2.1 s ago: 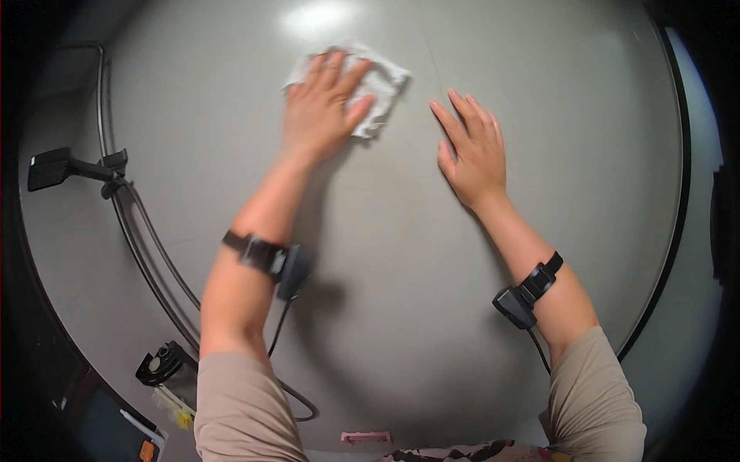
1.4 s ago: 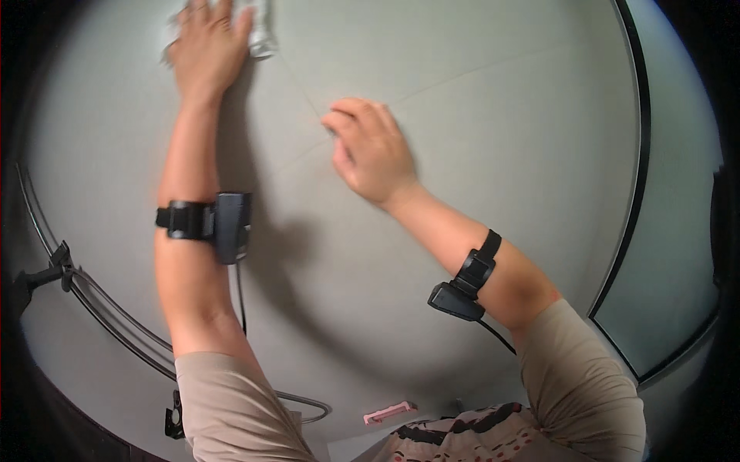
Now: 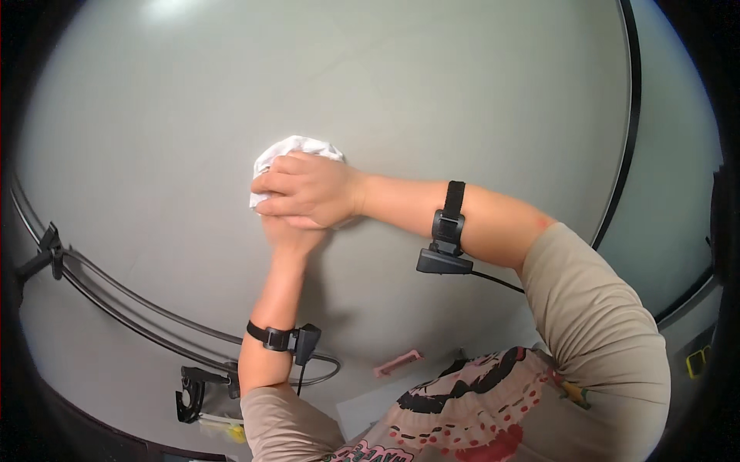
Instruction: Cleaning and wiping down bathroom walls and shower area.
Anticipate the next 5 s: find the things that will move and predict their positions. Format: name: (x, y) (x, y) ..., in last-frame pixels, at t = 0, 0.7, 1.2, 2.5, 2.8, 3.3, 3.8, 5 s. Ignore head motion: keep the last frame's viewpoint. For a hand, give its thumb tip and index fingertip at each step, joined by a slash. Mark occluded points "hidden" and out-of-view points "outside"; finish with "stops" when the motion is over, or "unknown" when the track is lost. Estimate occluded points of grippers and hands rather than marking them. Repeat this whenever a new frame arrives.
white cleaning cloth: (291, 165) (450, 157) (348, 272) (161, 269) (298, 147) (203, 246) (189, 51) (78, 76)
left hand: (319, 186)/(307, 164) (453, 190)/(455, 169) (361, 282)/(357, 268) (172, 250)/(149, 253) (326, 164)/(297, 132) (227, 251)/(202, 231) (223, 37)/(183, 23) (92, 40)/(74, 54)
right hand: (289, 218)/(266, 211) (434, 179)/(426, 169) (417, 259)/(401, 251) (444, 162)/(436, 129) (448, 162)/(441, 129) (447, 171)/(438, 137) (438, 180)/(430, 144) (423, 190)/(413, 158)

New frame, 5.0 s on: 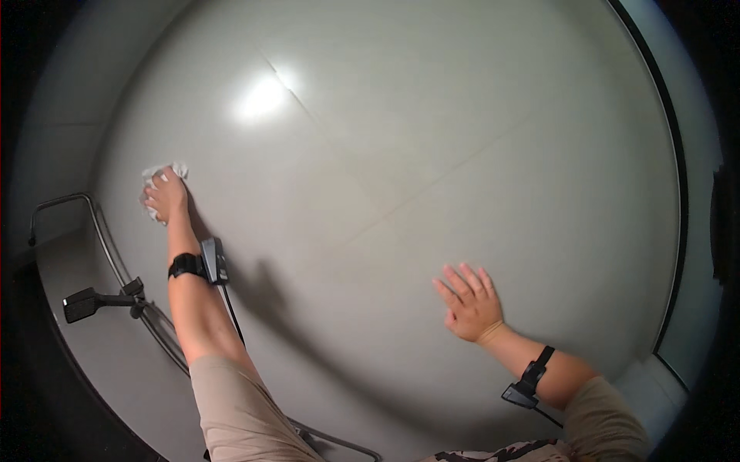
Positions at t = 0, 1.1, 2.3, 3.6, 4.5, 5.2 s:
white cleaning cloth: (163, 188) (392, 214) (415, 159) (403, 165) (413, 161) (465, 127)
left hand: (170, 163)/(156, 168) (402, 236)/(409, 196) (436, 173)/(429, 142) (425, 180)/(417, 148) (410, 186)/(405, 155) (389, 190)/(388, 159)
right hand: (453, 307)/(437, 280) (457, 306)/(439, 282) (458, 288)/(441, 264) (447, 245)/(431, 226) (413, 151)/(404, 134) (450, 130)/(454, 104)

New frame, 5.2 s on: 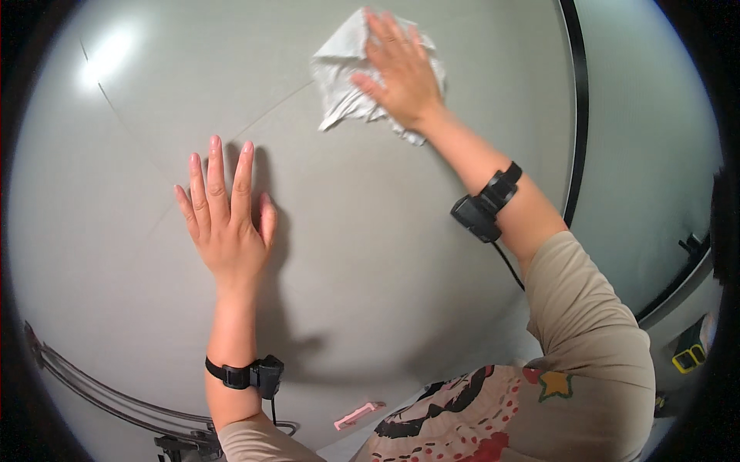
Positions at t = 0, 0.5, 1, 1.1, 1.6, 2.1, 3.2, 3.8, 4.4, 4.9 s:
white cleaning cloth: (375, 75) (325, 100) (342, 96) (352, 94) (265, 99) (95, 232) (194, 36) (196, 70) (137, 134) (173, 74)
left hand: (255, 194)/(246, 147) (202, 213)/(193, 177) (185, 248)/(175, 214) (187, 250)/(177, 216) (214, 227)/(193, 198) (220, 231)/(200, 207) (98, 308)/(78, 289) (137, 209)/(113, 181) (185, 156)/(162, 138) (156, 205)/(128, 193)
right hand: (350, 80)/(360, 38) (316, 98)/(323, 65) (332, 92)/(339, 63) (341, 89)/(350, 65) (242, 98)/(252, 74) (100, 261)/(86, 236) (173, 34)/(184, 13) (176, 79)/(179, 58) (143, 154)/(129, 144) (162, 80)/(152, 58)

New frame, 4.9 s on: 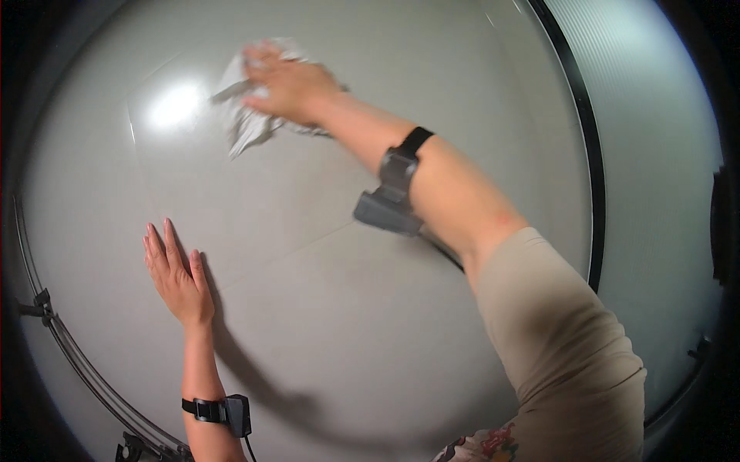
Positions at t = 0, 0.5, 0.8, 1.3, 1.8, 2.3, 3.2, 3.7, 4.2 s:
white cleaning cloth: (268, 95) (425, 76) (437, 98) (455, 97) (279, 107) hidden hidden hidden hidden
left hand: (191, 249)/(164, 221) (174, 253)/(156, 225) (165, 257)/(147, 229) (182, 248)/(156, 224) (186, 259)/(142, 236) unknown
right hand: (246, 101)/(247, 66) (414, 66)/(426, 45) (428, 86)/(439, 71) (433, 89)/(449, 68) (243, 137)/(242, 93) unknown

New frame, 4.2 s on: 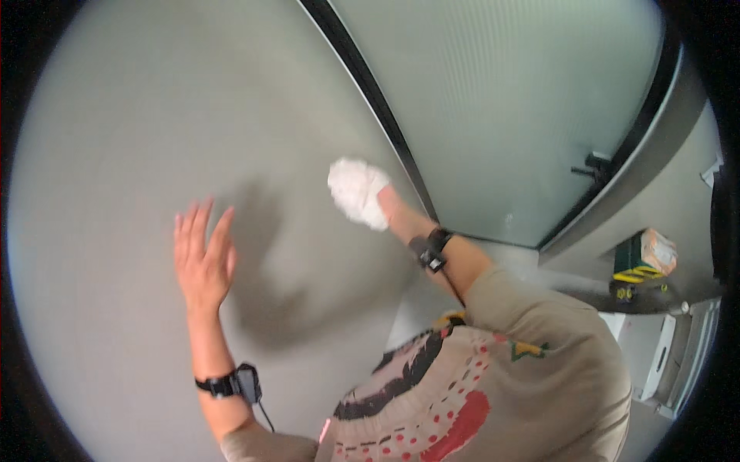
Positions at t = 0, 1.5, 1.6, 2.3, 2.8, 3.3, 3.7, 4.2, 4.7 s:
white cleaning cloth: (358, 192) (418, 216) (410, 217) (204, 120) outside outside outside outside outside
left hand: (218, 233)/(224, 201) (419, 219)/(431, 205) (415, 212)/(426, 198) (192, 122)/(197, 97) outside outside outside unknown
right hand: (364, 161)/(357, 164) (403, 208)/(401, 195) (398, 205)/(394, 193) (348, 117)/(341, 108) (286, 87)/(282, 33) (305, 95)/(299, 49) unknown

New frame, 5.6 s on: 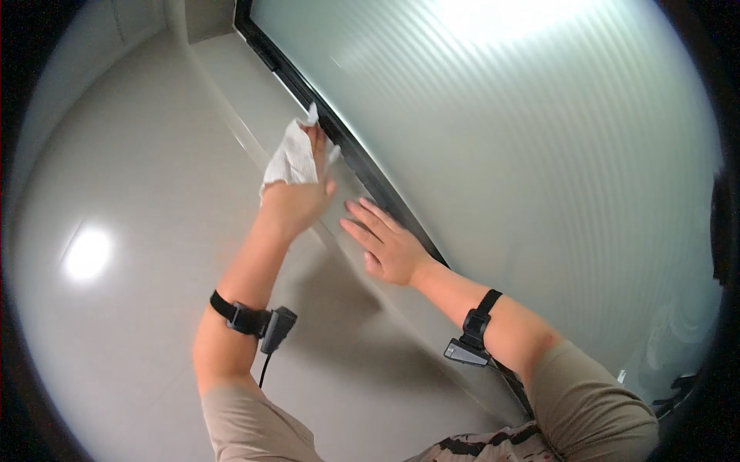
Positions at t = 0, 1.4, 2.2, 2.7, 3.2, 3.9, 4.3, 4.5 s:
white cleaning cloth: (297, 156) (237, 85) (284, 132) (301, 163) (346, 212) (438, 303) (425, 331) (372, 292)
left hand: (323, 172)/(316, 127) (266, 81)/(250, 63) (317, 131)/(295, 100) (326, 152)/(305, 130) (367, 201)/(353, 178) (434, 293)/(437, 275) (449, 336)/(442, 314) (392, 276)/(349, 262)
right hand: (370, 253)/(346, 221) (373, 252)/(346, 222) (372, 247)/(347, 218) (361, 186)/(345, 163) (369, 198)/(359, 171) (376, 189)/(363, 164) stops

